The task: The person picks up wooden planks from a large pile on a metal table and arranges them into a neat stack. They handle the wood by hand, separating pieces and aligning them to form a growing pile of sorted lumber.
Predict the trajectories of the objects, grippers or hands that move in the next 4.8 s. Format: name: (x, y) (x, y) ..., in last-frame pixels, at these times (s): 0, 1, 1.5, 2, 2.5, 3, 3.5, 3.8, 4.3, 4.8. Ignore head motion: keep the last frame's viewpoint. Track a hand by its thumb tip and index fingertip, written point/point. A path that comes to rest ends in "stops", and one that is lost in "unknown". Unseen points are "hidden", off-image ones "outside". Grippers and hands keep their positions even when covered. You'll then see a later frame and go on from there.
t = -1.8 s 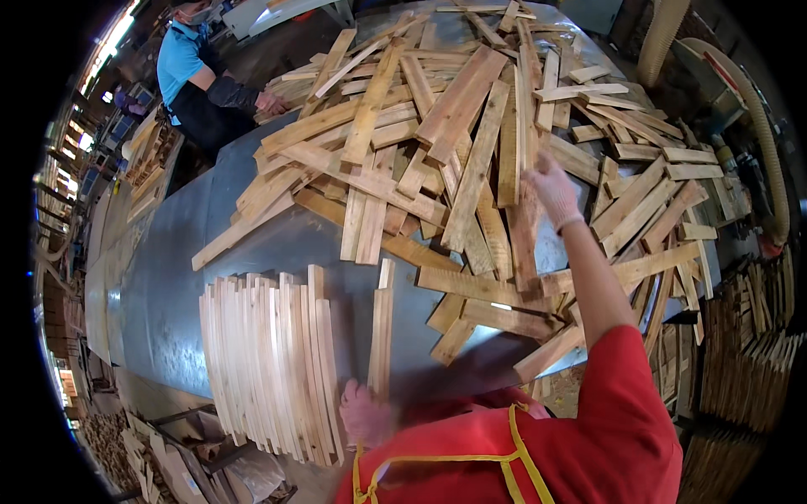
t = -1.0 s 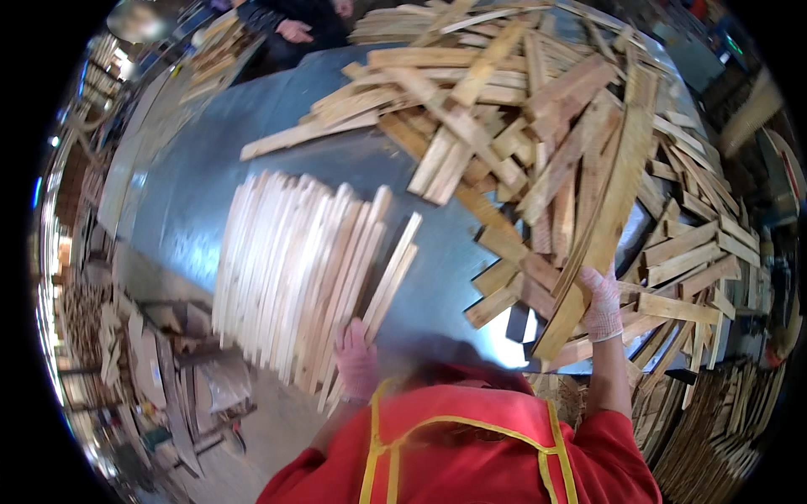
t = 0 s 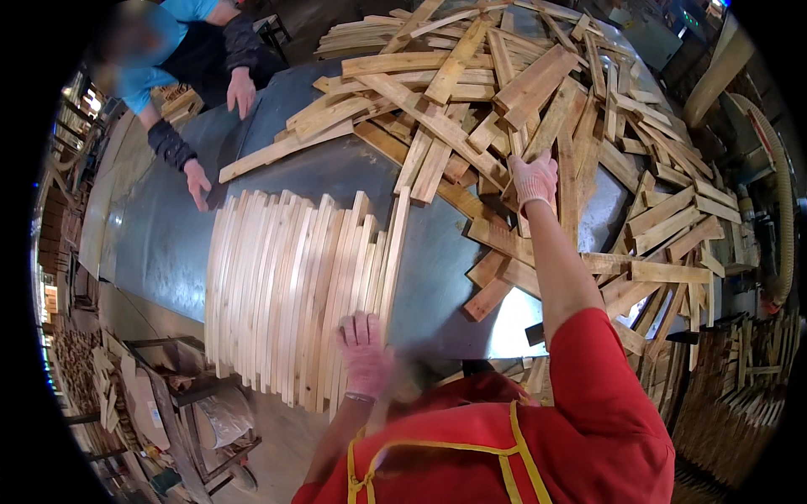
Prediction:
bundle of pale and tan slats: (347, 296) (362, 332) (392, 305) (359, 242) (373, 331) (347, 321) stops
dark-edged wooden slat: hidden hidden hidden hidden hidden (414, 304) (423, 311) (422, 301) (416, 301) (402, 263)
light tan wooden slat: hidden hidden hidden hidden hidden hidden (394, 314) (388, 319) (390, 289) (383, 303)
left hand: (391, 350)/(374, 316) (298, 405)/(296, 402) (360, 332)/(342, 325) (338, 290)/(301, 264) (341, 354)/(323, 314) (327, 360)/(319, 336) (400, 402)/(415, 406) (383, 404)/(397, 413) (377, 350)/(387, 350) (397, 397)/(399, 400)
right hand: (522, 164)/(546, 154) (393, 342)/(407, 317) (420, 288)/(436, 269) (405, 256)/(417, 213) (431, 315)/(433, 279) (414, 363)/(429, 331) (435, 371)/(435, 343) (420, 372)/(432, 342) (403, 368)/(415, 338) (389, 351)/(406, 318)

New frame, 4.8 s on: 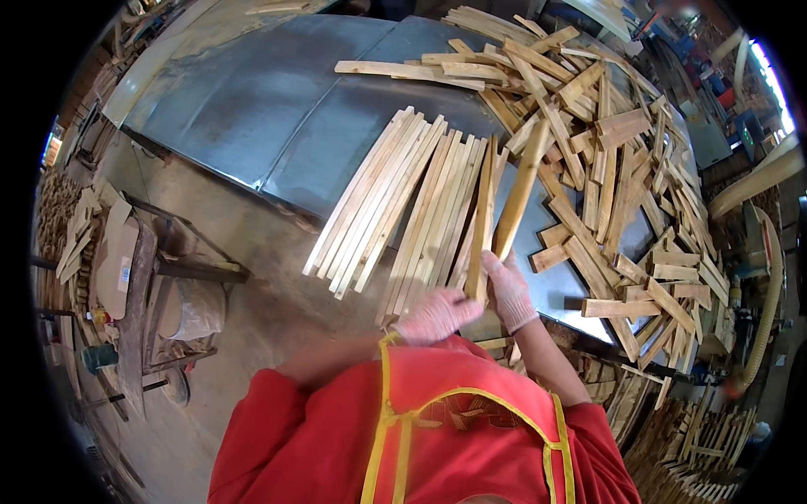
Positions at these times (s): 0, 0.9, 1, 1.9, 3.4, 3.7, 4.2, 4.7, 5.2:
bundle of pale and tan slats: (431, 224) (431, 224) (434, 218) (467, 190) hidden hidden hidden hidden hidden
stack of pale wooden slats: (372, 199) (388, 196) (384, 198) (420, 158) (247, 147) (257, 129) (249, 137) stops
light tan wooden slat: (482, 220) (367, 175) (361, 183) hidden hidden hidden hidden hidden hidden
tan wooden plank: hidden (473, 228) (473, 228) (558, 101) hidden hidden hidden hidden hidden
wide reddish planks: (623, 127) (623, 127) (623, 127) (623, 127) (623, 127) (623, 127) (622, 121) (618, 126) (534, 124)
brown wooden plank: hidden hidden hidden hidden hidden hidden hidden (501, 78) (465, 185)
left hand: (477, 301)/(467, 311) (363, 217)/(345, 185) (363, 214)/(346, 185) (470, 161)/(464, 135) (217, 150)/(215, 159) (265, 99)/(261, 90) (503, 47)/(494, 38) (540, 74)/(538, 68) (478, 181)/(474, 160)
right hand: (480, 258)/(490, 243) (490, 186)/(492, 161) (473, 164)/(472, 144) (540, 165)/(531, 158) (277, 143)/(286, 148) (424, 123)/(434, 123) (615, 136)/(632, 150) (615, 122)/(630, 136) (531, 142)/(554, 125)

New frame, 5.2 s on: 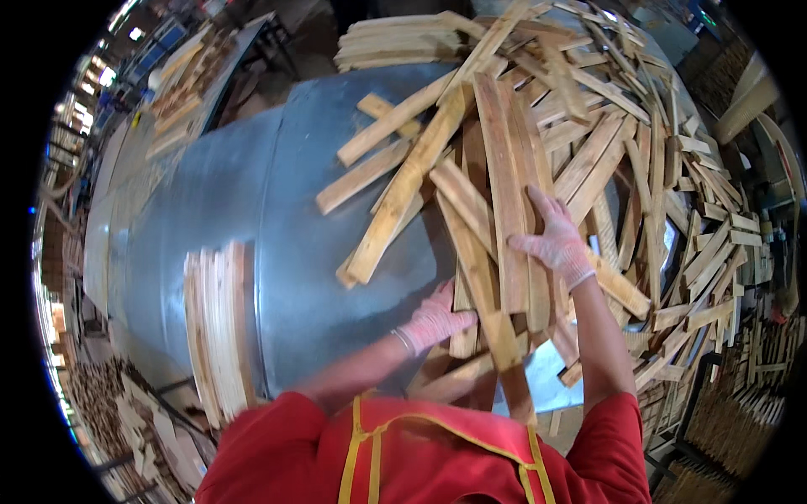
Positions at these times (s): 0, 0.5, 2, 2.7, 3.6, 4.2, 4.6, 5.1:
wide reddish planks: (514, 192) (354, 232) (354, 232) (354, 232) (354, 232) (358, 232) (365, 211) (285, 322)
brown wooden plank: (460, 375) (372, 408) (253, 335) (254, 352) stops
short tan plank: hidden hidden (539, 261) (292, 283) (292, 303) (266, 330) stops
narrow yellowish plank: hidden hidden hidden (452, 256) (452, 256) (462, 242) (460, 263) (305, 332)
left hand: (473, 318)/(457, 275) (376, 430)/(374, 388) (278, 397)/(258, 377) (316, 317)/(316, 304) (298, 378)/(282, 351) (325, 332)/(313, 301) (322, 305)/(297, 265) (298, 404)/(291, 380)
right hand: (520, 240)/(542, 189) (486, 388)/(515, 370) (523, 231)/(552, 211) (337, 376)/(332, 341) (273, 339)/(282, 304) (456, 274)/(477, 242) (466, 278)/(484, 245) (313, 374)/(323, 353)

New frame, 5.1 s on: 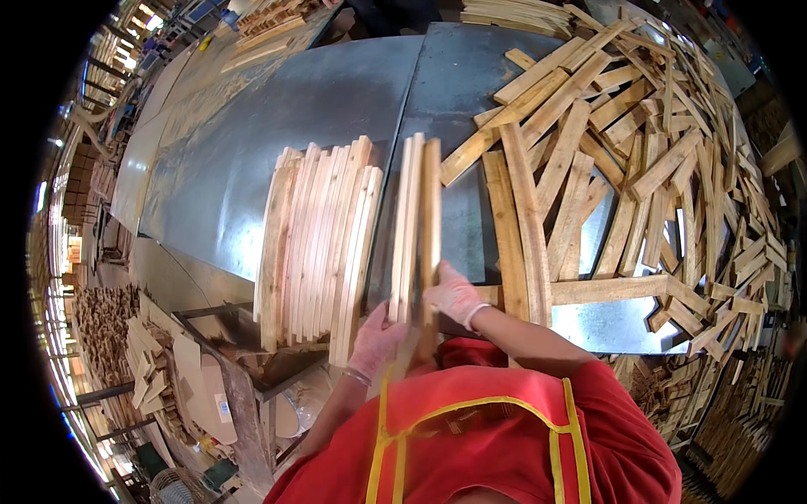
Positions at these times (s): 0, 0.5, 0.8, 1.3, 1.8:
wide reddish planks: (406, 227) (379, 239) (379, 239) (379, 239) (384, 219)
narrow yellowish plank: (430, 239) (403, 238) (403, 238) (403, 238) hidden
pair of long golden planks: (518, 233) (520, 237) (468, 239) (458, 245) (422, 265)
left hand: (403, 322)/(394, 295) (437, 319)/(425, 288) (456, 274)/(445, 259) (442, 303)/(443, 280) (388, 316)/(381, 283)
right hand: (429, 287)/(438, 269) (521, 237)/(540, 206) (496, 252)/(512, 220) (447, 248)/(473, 229) (415, 272)/(438, 242)

